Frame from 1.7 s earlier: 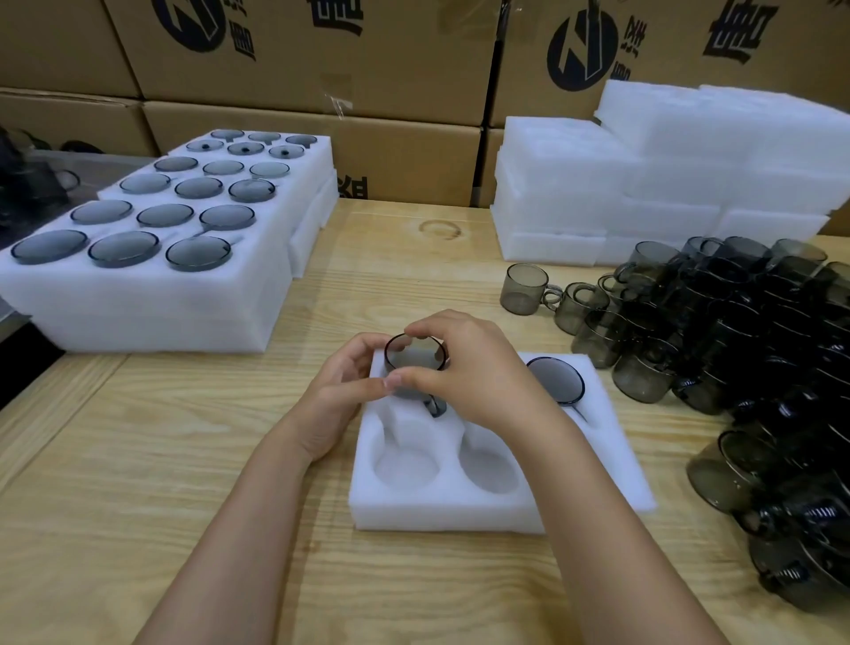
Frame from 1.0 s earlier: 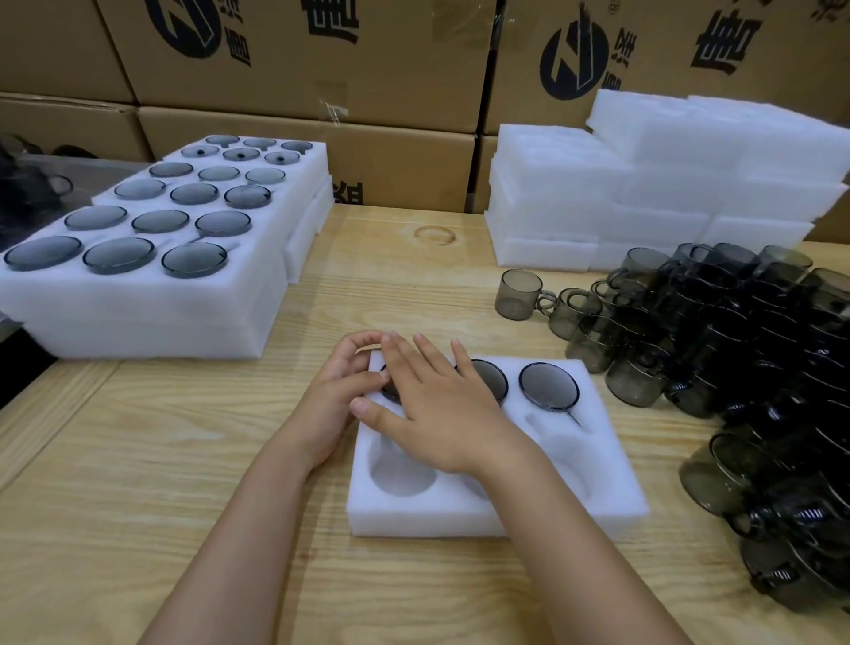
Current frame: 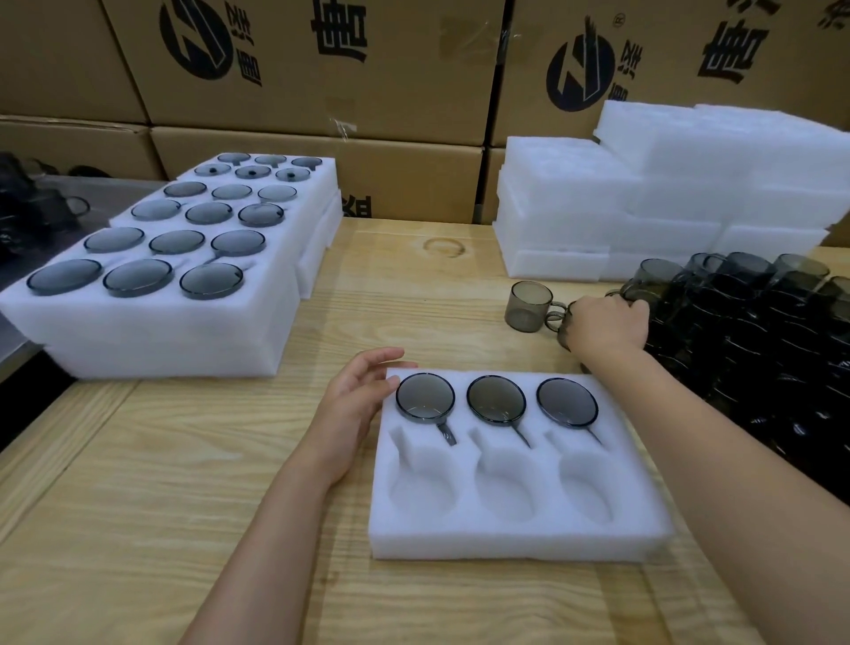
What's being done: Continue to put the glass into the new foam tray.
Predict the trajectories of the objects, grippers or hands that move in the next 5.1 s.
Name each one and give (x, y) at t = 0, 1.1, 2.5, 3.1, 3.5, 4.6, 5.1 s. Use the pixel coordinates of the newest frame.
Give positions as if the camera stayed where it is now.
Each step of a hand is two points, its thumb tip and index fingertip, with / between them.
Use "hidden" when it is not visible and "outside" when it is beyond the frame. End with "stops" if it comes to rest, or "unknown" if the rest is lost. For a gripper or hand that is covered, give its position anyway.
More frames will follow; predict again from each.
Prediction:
smoky glass cup: (579, 327) (462, 393) (434, 472) (433, 481) (441, 489) (453, 490) (453, 490)
smoky glass cup: hidden hidden hidden hidden hidden (690, 364) (619, 368)
left hand: (396, 383)/(405, 356) (454, 423)/(442, 360) (399, 429)/(414, 431) (418, 437)/(431, 374) (406, 433)/(429, 371) (407, 428)/(424, 369) (405, 403)/(416, 357)
right hand: (587, 327)/(581, 324) (464, 411)/(452, 408) (378, 513)/(405, 419) (385, 460)/(412, 380) (390, 465)/(410, 390) (700, 362)/(699, 346) (630, 387)/(624, 371)

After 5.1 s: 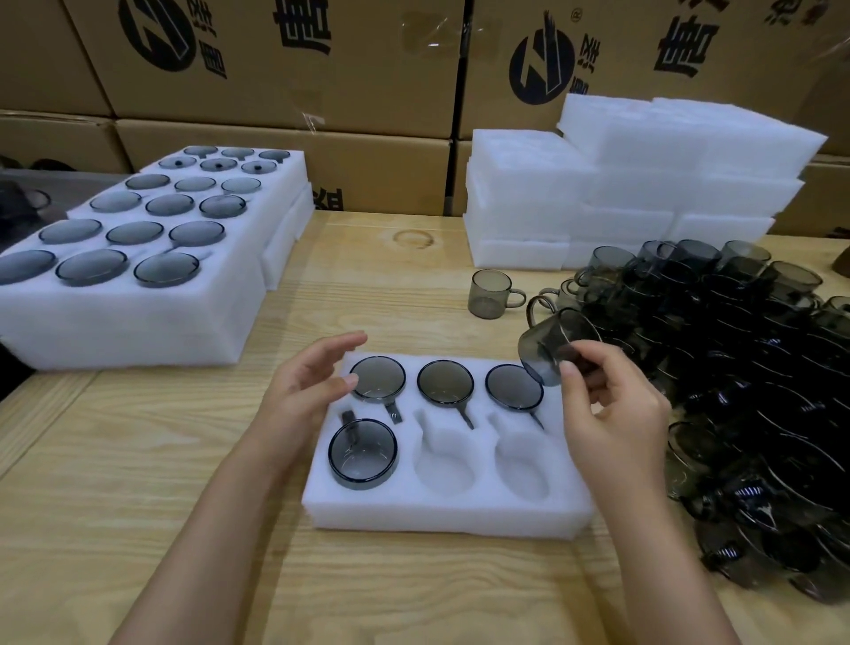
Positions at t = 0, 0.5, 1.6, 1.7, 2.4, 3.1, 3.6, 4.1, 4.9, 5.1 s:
white foam tray: (448, 446) (448, 446) (448, 446) (448, 446) (448, 446) (448, 440) (434, 398) stops
smoky glass cup: (377, 379) (377, 379) (377, 379) (377, 379) (377, 379) (377, 378) (365, 343) stops
smoky glass cup: (445, 383) (445, 383) (445, 383) (445, 383) (445, 383) (445, 380) (431, 342) stops
smoky glass cup: (514, 387) (514, 387) (514, 387) (514, 387) (514, 387) (511, 387) (488, 345) stops
smoky glass cup: (363, 453) (363, 453) (363, 453) (363, 453) (363, 453) (359, 454) (357, 403) stops
smoky glass cup: (555, 346) (445, 390) (445, 447) (445, 449) (437, 453) (431, 455) (424, 409) (434, 398) stops
smoky glass cup: (489, 294) (489, 294) (489, 294) (489, 294) (489, 294) (489, 294) (489, 294) (487, 293) (495, 352) (494, 367)
left hand: (356, 384)/(368, 340) (456, 433)/(451, 357) (434, 480)/(460, 386) (434, 485)/(454, 381) (443, 485)/(449, 387) (353, 378)/(358, 343) (344, 379)/(341, 332) (347, 383)/(345, 337) (493, 402)/(474, 301) (512, 398)/(496, 334)
right hand: (565, 363)/(560, 349) (450, 410)/(447, 390) (424, 463)/(414, 392) (423, 471)/(418, 401) (406, 392)/(415, 353) (355, 416)/(371, 359) (365, 347)/(379, 318) (501, 296)/(495, 291) (511, 383)/(506, 368) (504, 392)/(499, 367)

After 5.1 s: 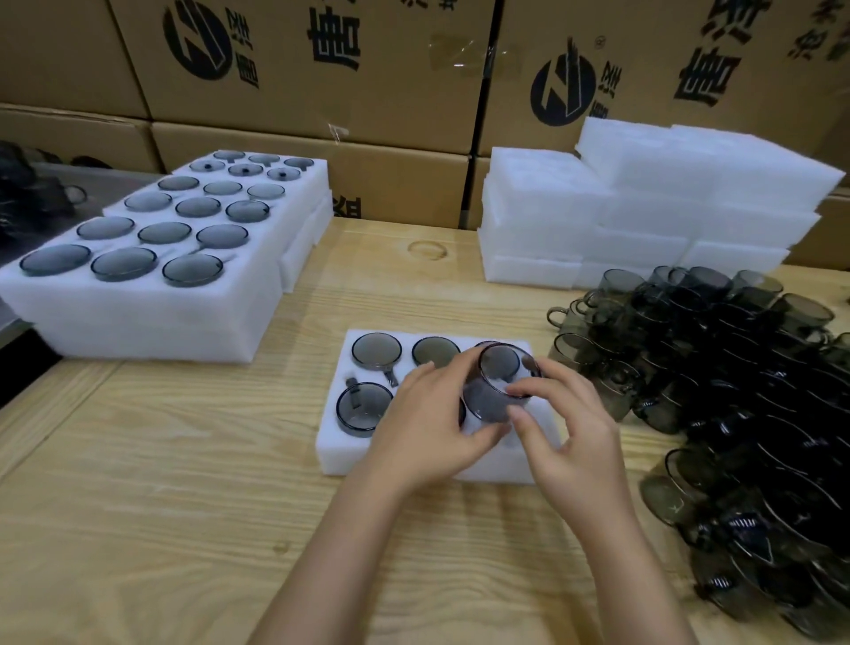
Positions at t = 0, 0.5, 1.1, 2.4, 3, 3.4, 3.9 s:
smoky glass cup: (499, 383) (507, 392) (516, 407) (511, 410) (509, 419) stops
left hand: (515, 414)/(503, 351) (504, 420)/(468, 378) (519, 426)/(476, 377) (455, 410)/(471, 379) (460, 411)/(483, 388) (462, 392)/(462, 367) (508, 418)/(488, 379)
right hand: (508, 408)/(504, 384) (472, 405)/(509, 365) (489, 416)/(506, 364) (483, 424)/(494, 362) (467, 334)/(473, 308) (464, 363)/(466, 327) (497, 349)/(503, 323)

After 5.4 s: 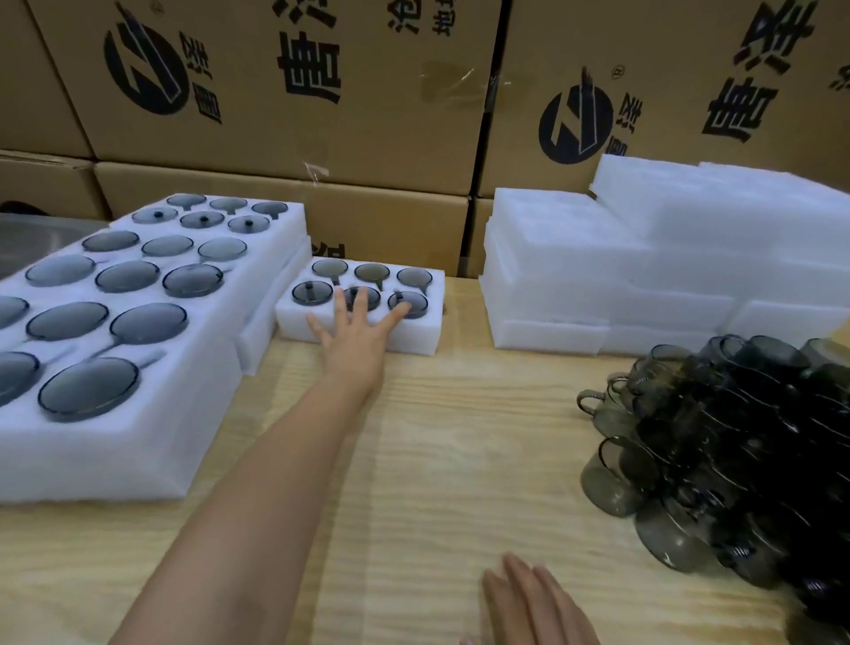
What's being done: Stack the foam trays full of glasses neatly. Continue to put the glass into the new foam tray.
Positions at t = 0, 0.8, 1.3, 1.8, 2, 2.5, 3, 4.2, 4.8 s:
white foam tray: (564, 233) (564, 233) (453, 231) (367, 496) (373, 540) (420, 576) outside outside outside

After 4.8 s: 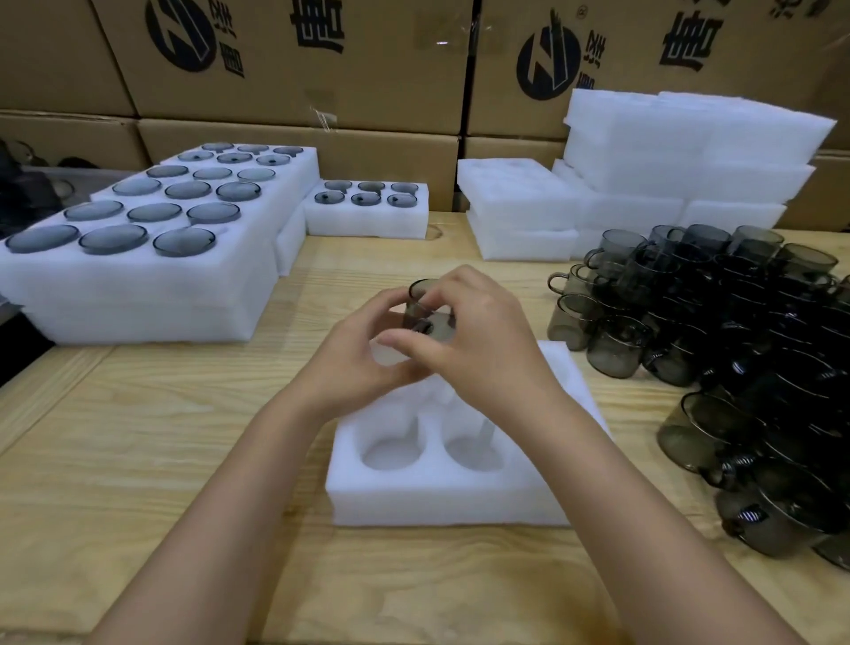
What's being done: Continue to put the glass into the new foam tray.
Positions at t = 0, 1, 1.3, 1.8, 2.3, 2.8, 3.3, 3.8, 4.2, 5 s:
smoky glass cup: (432, 313) (549, 354) (543, 358) (548, 357) stops
smoky glass cup: (618, 347) (618, 347) (618, 347) (618, 347) (616, 343) (577, 313) (432, 336) (437, 328) (477, 329) (476, 345)
left hand: (440, 364)/(437, 294) (436, 377)/(444, 350) (436, 374)/(444, 349) (406, 347)/(420, 329) (367, 369)/(390, 322) (361, 341)/(377, 312) (414, 360)/(424, 315) (426, 361)/(379, 340) (459, 354)/(443, 346) (471, 391)/(448, 358)
right hand: (380, 334)/(411, 320) (519, 349)/(517, 319) (496, 352)/(494, 312) (468, 340)/(481, 320) (600, 334)/(622, 324) (586, 300)/(581, 296) (445, 353)/(437, 348) (447, 338)/(454, 287) (458, 325)/(484, 277) (456, 340)/(471, 296)

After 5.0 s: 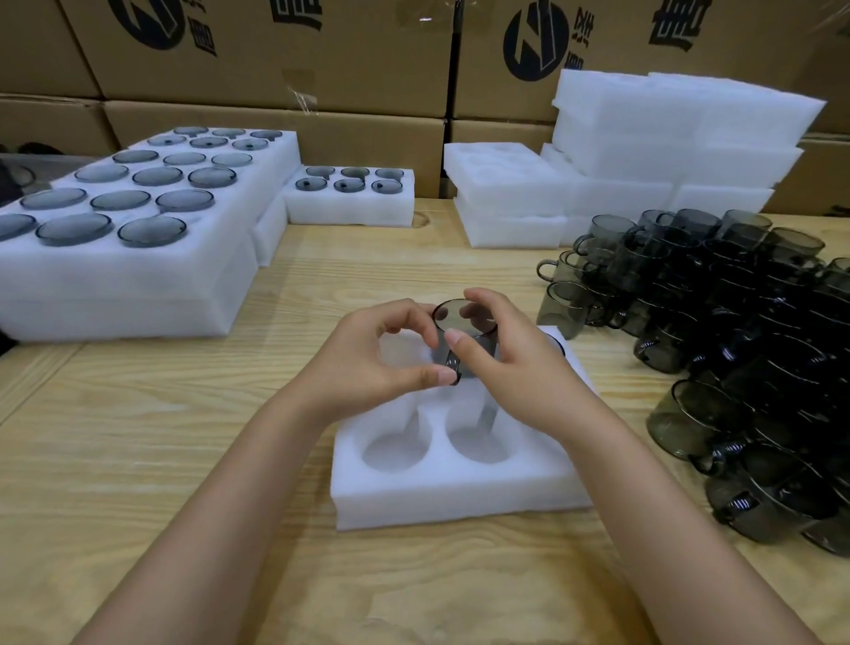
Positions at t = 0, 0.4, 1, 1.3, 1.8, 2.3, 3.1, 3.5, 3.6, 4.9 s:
smoky glass cup: (550, 348) (550, 348) (550, 348) (550, 348) (534, 347) stops
smoky glass cup: (464, 336) (462, 347) (460, 364) (459, 361) (461, 350) (459, 351) stops
smoky glass cup: (564, 309) (564, 309) (564, 309) (564, 309) (564, 306) (453, 282) (385, 299) (388, 303) (388, 309) (379, 354)
left hand: (459, 384)/(434, 350) (454, 388)/(450, 316) (377, 322)/(388, 301) (373, 351)/(389, 320) (370, 359)/(384, 324) (366, 304)/(372, 293) (381, 334)/(359, 269) (383, 339)/(368, 302) (385, 344)/(373, 300) (366, 333)/(393, 301)
right hand: (443, 331)/(458, 285) (448, 342)/(465, 305) (403, 313)/(420, 300) (399, 321)/(425, 313) (549, 296)/(555, 293) (475, 284)/(471, 295) (361, 293)/(385, 251) (369, 271)/(375, 252) (369, 277)/(375, 269) (332, 286)/(350, 269)

